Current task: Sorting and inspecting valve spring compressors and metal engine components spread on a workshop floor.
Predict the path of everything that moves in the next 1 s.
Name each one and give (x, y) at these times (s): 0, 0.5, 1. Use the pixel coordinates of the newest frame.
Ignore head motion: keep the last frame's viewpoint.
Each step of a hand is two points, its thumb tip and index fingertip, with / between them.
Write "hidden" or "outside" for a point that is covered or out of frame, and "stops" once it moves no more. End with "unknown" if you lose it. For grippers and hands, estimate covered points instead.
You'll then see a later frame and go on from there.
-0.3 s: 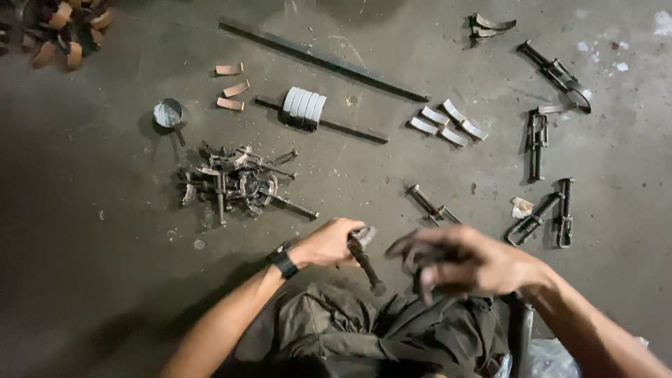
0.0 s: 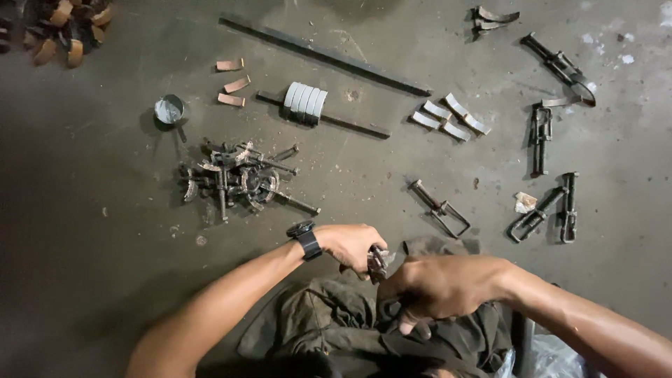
metal screw clamp with curved shoe: (378, 267) (389, 245) (301, 208)
dark grey rag: (430, 252) (408, 283) (402, 253)
left hand: (365, 278)/(374, 262) (385, 243)/(392, 224) (291, 205)/(287, 188)
right hand: (399, 333)/(381, 316) (408, 304)/(394, 277) (382, 249)/(369, 224)

